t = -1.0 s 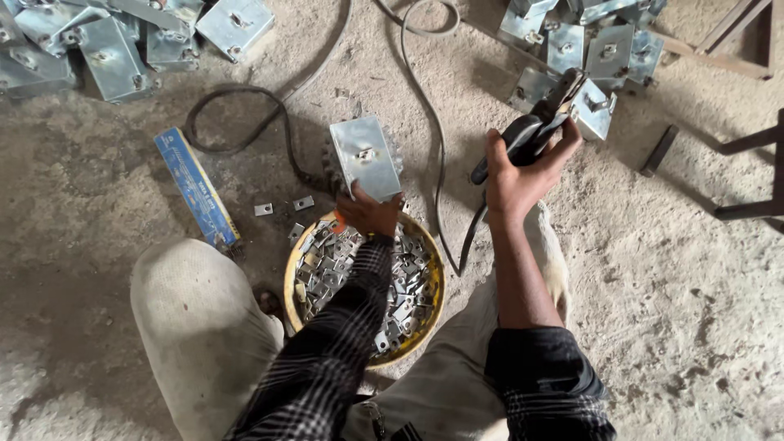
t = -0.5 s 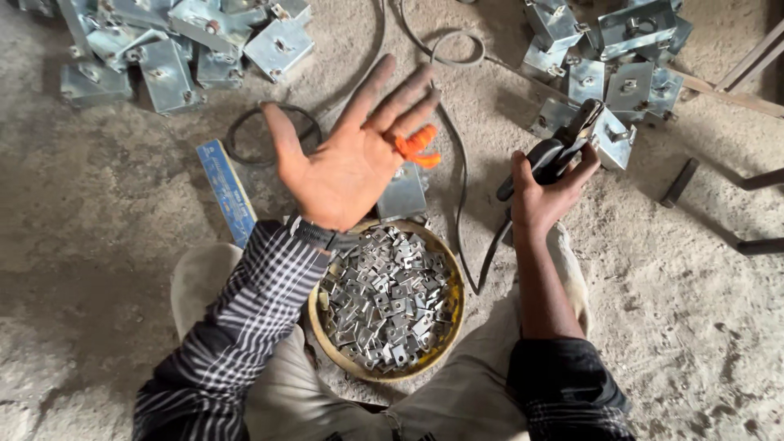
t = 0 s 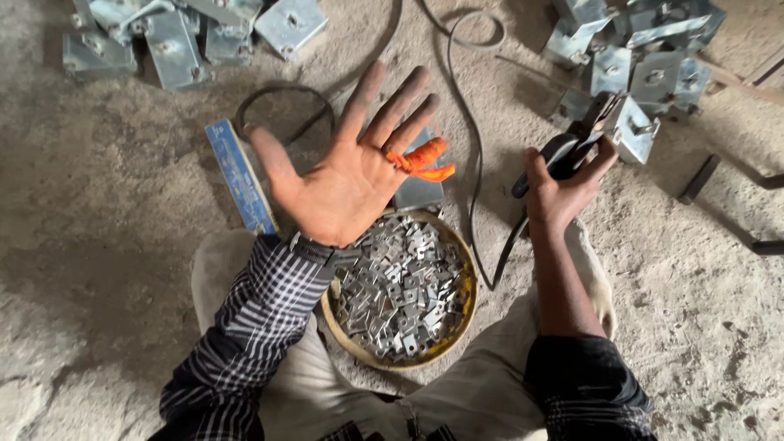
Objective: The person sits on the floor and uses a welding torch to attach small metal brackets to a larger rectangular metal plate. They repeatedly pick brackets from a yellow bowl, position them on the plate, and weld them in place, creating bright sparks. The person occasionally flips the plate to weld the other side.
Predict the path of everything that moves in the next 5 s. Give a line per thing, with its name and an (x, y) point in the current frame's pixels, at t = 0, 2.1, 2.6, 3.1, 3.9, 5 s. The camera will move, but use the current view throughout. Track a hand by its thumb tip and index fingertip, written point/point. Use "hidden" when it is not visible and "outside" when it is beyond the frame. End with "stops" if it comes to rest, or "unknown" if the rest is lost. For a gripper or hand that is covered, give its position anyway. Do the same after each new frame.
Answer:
black welding electrode holder with rod: (573, 145) (509, 192) (506, 192) (514, 171) (470, 172) (442, 193)
small metal bracket with hole: hidden hidden hidden (357, 227) (377, 144) (365, 146)
left hand: (249, 133)/(384, 70) (408, 307)/(403, 299) (407, 299)/(401, 281) (363, 223)/(355, 217) (382, 149)/(373, 153) (370, 155)/(368, 156)
right hand: (536, 154)/(598, 134) (519, 171)/(530, 188) (515, 171)/(528, 185) (494, 175)/(544, 145) (443, 185)/(493, 156) (418, 204)/(459, 176)

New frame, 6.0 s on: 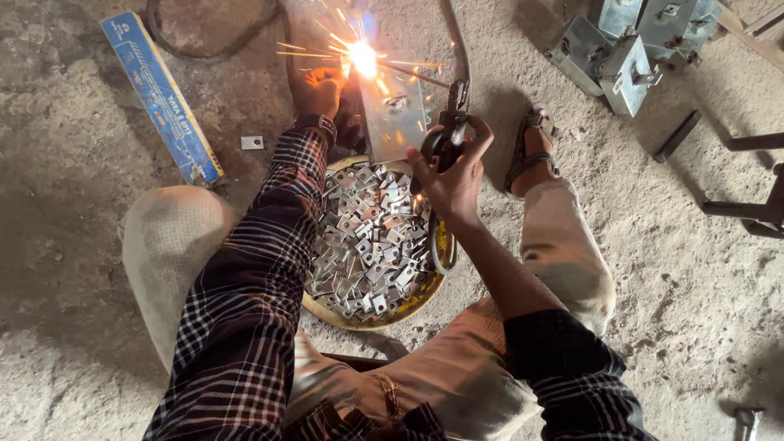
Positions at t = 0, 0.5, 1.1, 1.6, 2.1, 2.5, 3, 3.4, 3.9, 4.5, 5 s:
black welding electrode holder with rod: (446, 138) (446, 135) (469, 125) (505, 119) (528, 114) (526, 119) (468, 132) (458, 129) (451, 125) stops
rectangular galvanized metal box plate: (393, 108) (393, 108) (393, 108) (393, 108) (393, 108) (361, 93) (335, 66) (342, 67) (342, 63) stops
small metal bracket with hole: (348, 66) (349, 65) (350, 63) (354, 60) (354, 60) (384, 45) (387, 41) (390, 49) (392, 42) (390, 37) (389, 33)
left hand: (339, 71)/(336, 64) (344, 73)/(338, 75) (344, 70)/(343, 74) (335, 69)/(320, 70) (372, 148)/(384, 153) (327, 74)/(306, 82) (290, 8)/(283, 20) (303, 12)/(297, 20) (301, 6)/(294, 9) (301, 4)/(296, 12) (296, 5)/(289, 10)
right hand: (412, 147)/(463, 120) (412, 148)/(464, 115) (431, 136)/(499, 109) (466, 121)/(546, 102) (492, 110)/(570, 100) (489, 118)/(564, 104) (430, 148)/(488, 118) (422, 147)/(477, 110) (417, 144)/(470, 107) stops

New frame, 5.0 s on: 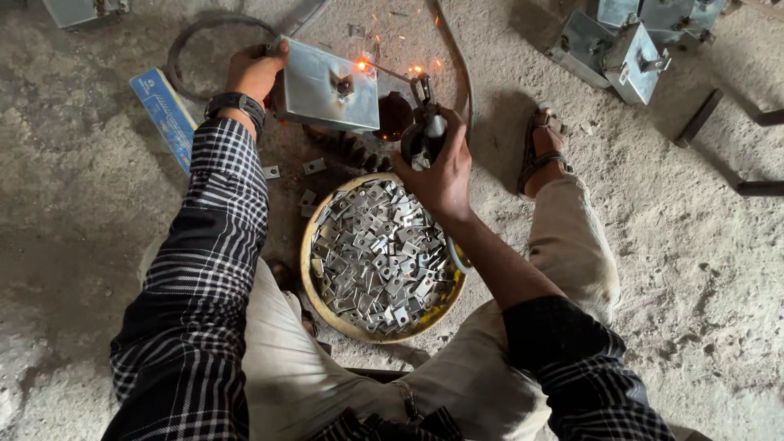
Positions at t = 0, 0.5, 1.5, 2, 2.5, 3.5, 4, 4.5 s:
black welding electrode holder with rod: (425, 127) (424, 127) (435, 123) (473, 102) (568, 76) (556, 86) (521, 115) (517, 123)
rectangular galvanized metal box plate: (330, 87) (329, 86) (329, 86) (345, 81) (408, 121) (393, 127) stops
small metal bracket with hole: (370, 54) (369, 55) (369, 54) (382, 56) (427, 162) (440, 151) stops
left hand: (286, 45)/(284, 51) (287, 43)/(285, 47) (286, 41)/(285, 51) (332, 62)/(304, 46) (405, 138)/(405, 92) (366, 173)/(365, 182) (388, 214)/(383, 211) (400, 240)/(394, 234)
right hand: (396, 149)/(441, 108) (395, 150)/(439, 108) (400, 141)/(450, 102) (436, 111)/(499, 85) (528, 72)/(617, 67) (535, 65)/(633, 72) (535, 89)/(623, 84) (540, 92)/(582, 84)

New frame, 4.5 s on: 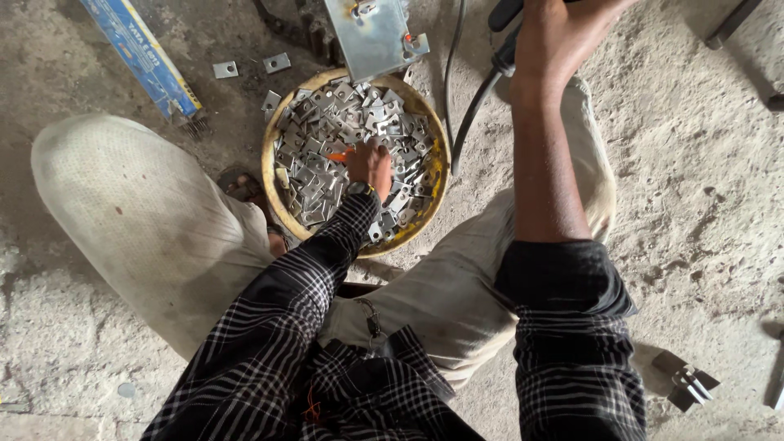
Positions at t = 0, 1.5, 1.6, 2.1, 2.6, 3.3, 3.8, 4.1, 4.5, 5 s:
black welding electrode holder with rod: (514, 15) (418, 38) (417, 38) (413, 39) (413, 43) (395, 42) stops
left hand: (381, 162)/(374, 155) outside/(323, 1) outside/(323, 3) outside/(324, 3) outside/(325, 3) outside/(323, 2) outside outside/(322, 6) outside/(317, 8) (321, 2)/(317, 12)
right hand: outside (385, 54)/(436, 4) (385, 57)/(435, 6) (381, 56)/(435, 8) (382, 59)/(433, 11) (366, 66)/(407, 18) (366, 71)/(403, 16) (362, 68)/(399, 18) (364, 67)/(404, 19) (370, 64)/(406, 10)

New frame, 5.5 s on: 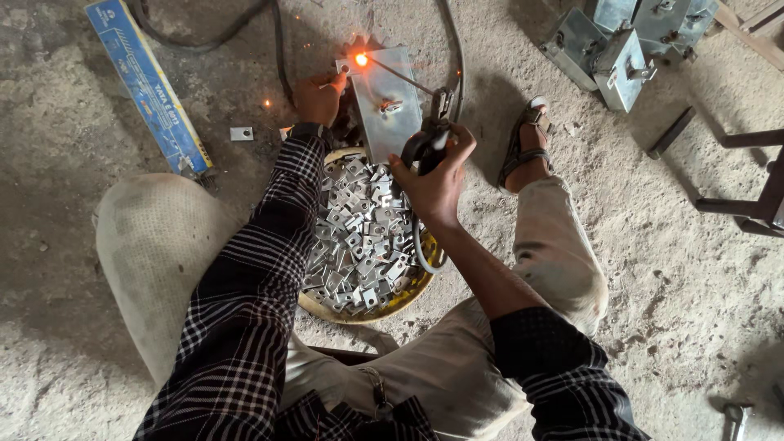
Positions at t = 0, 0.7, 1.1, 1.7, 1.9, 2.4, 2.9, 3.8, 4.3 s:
black welding electrode holder with rod: (430, 138) (427, 140) (426, 138) (475, 124) (476, 122) (497, 105) (513, 115) (429, 140) (419, 141)
rectangular galvanized metal box plate: (387, 104) (387, 104) (387, 104) (387, 104) (387, 104) (387, 104) (381, 82) (300, 91) (306, 91)
small metal bracket with hole: hidden hidden hidden hidden (424, 137) (424, 137) (363, 134) (258, 128) (267, 126)
small metal bracket with hole: (344, 66) hidden hidden (346, 64) (343, 63) (334, 54) (337, 55) (342, 57) (345, 59)
left hand: (342, 74)/(341, 75) (336, 75)/(332, 79) (340, 76)/(339, 80) (345, 70)/(346, 74) (340, 72)/(342, 73) (347, 117)/(335, 115) (358, 104)/(344, 76) (259, 37)/(240, 51) (268, 36)/(238, 45)
right hand: (395, 158)/(450, 127) (393, 157)/(438, 126) (392, 155)/(439, 124) (439, 129)/(504, 112) (442, 127)/(505, 109) (466, 98)/(548, 110) (485, 108)/(559, 113) (393, 155)/(447, 123) (384, 161)/(434, 123)

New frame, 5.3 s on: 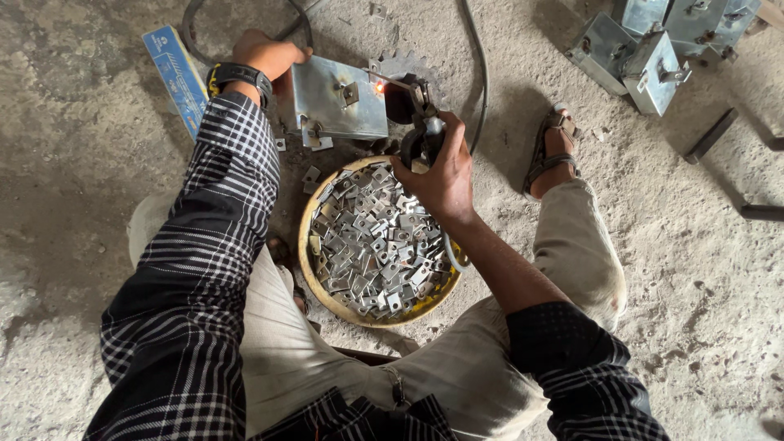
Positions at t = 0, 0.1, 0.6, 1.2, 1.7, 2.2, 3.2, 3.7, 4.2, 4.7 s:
black welding electrode holder with rod: (424, 132) (424, 132) (424, 132) (427, 131) (422, 132) (421, 132) (559, 90) (723, 133) (767, 146) (661, 122)
rectangular galvanized metal box plate: (337, 99) (337, 99) (338, 96) (338, 93) (339, 95) (338, 95) (332, 96) (366, 103) hidden hidden
left hand: (306, 51)/(282, 60) (304, 50)/(286, 65) (305, 48)/(274, 48) (303, 48)/(278, 49) (306, 46)/(285, 61) (304, 49)/(281, 56) (305, 52)/(267, 61) (378, 105)/(366, 60) outside (193, 16)/(184, 10)
right hand: (395, 153)/(436, 116) (395, 153)/(436, 115) (394, 156)/(435, 114) (398, 150)/(430, 116) (393, 155)/(437, 115) (392, 157)/(426, 118) (517, 83)/(606, 80) (725, 97)/(758, 146) (781, 115)/outside (691, 94)/(697, 116)

